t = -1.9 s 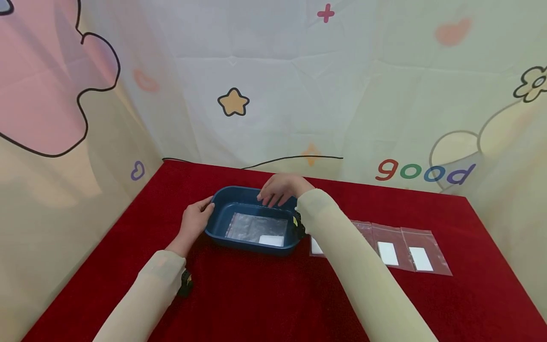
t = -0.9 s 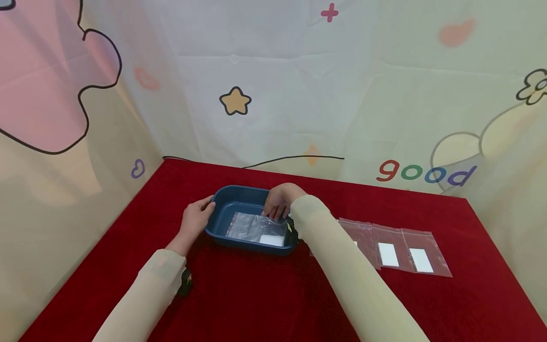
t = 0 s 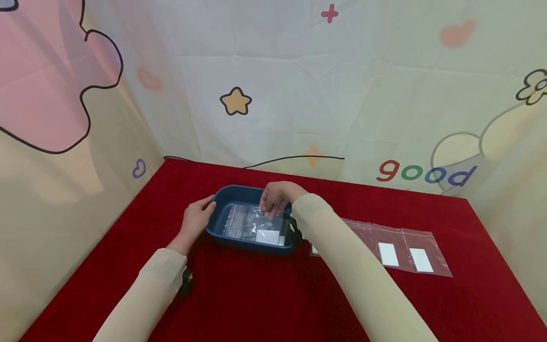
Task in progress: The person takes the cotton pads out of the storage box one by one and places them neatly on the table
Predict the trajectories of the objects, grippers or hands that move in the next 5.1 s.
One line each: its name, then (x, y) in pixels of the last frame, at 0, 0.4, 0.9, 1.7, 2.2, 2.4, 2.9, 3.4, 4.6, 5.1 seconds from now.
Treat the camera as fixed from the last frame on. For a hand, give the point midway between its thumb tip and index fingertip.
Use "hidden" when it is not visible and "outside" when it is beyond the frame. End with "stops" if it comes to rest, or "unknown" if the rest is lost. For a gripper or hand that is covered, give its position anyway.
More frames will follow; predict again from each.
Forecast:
clear zip bag with white cotton pad: (254, 224) (253, 219) (258, 207) (277, 197) (300, 207) (309, 216) (330, 237) (348, 252) (325, 283) (325, 284)
right hand: (266, 209) (263, 205) (264, 188) (288, 180) (313, 192) (322, 200) (340, 219) (354, 235) (338, 280) (337, 290)

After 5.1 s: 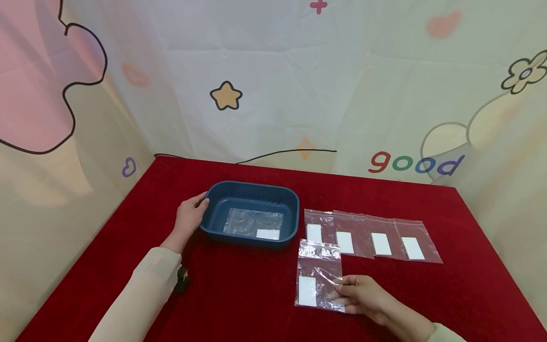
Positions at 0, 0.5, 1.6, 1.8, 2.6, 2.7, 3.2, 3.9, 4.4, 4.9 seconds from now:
right hand: (332, 281) (335, 287) (341, 277) (341, 265) (333, 233) (332, 227) (319, 194) (288, 177) (271, 183) (259, 190)

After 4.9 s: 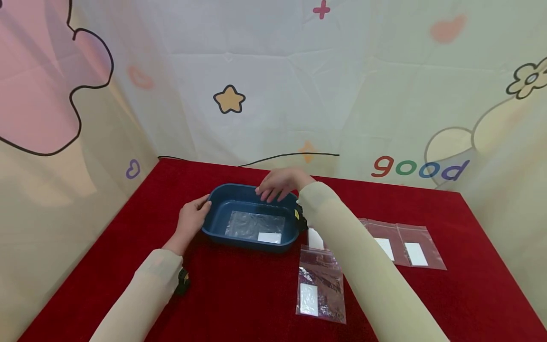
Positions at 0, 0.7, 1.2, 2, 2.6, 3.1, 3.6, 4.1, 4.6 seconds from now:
clear zip bag with white cotton pad: (256, 227) (256, 227) (254, 228) (253, 226) (251, 224) (250, 218) (255, 208) (257, 195) (267, 184)
right hand: (261, 193) (257, 205) (262, 213) (262, 215) (261, 210) (257, 204) (258, 197) (261, 183) (274, 173)

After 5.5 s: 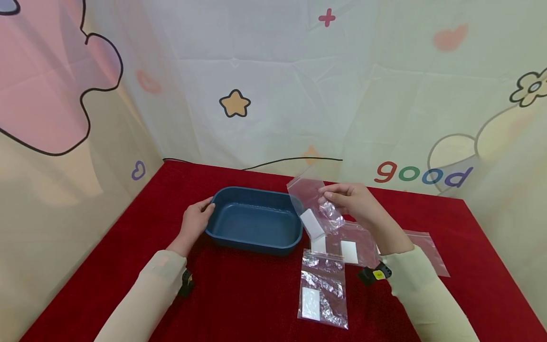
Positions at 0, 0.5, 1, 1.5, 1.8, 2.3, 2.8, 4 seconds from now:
clear zip bag with white cotton pad: (315, 204) (334, 229) (355, 250) (360, 272) (362, 282) (366, 290) (372, 295) (371, 296)
right hand: (321, 193) (339, 209) (356, 229) (363, 251) (367, 262) (376, 281) (383, 289) unknown

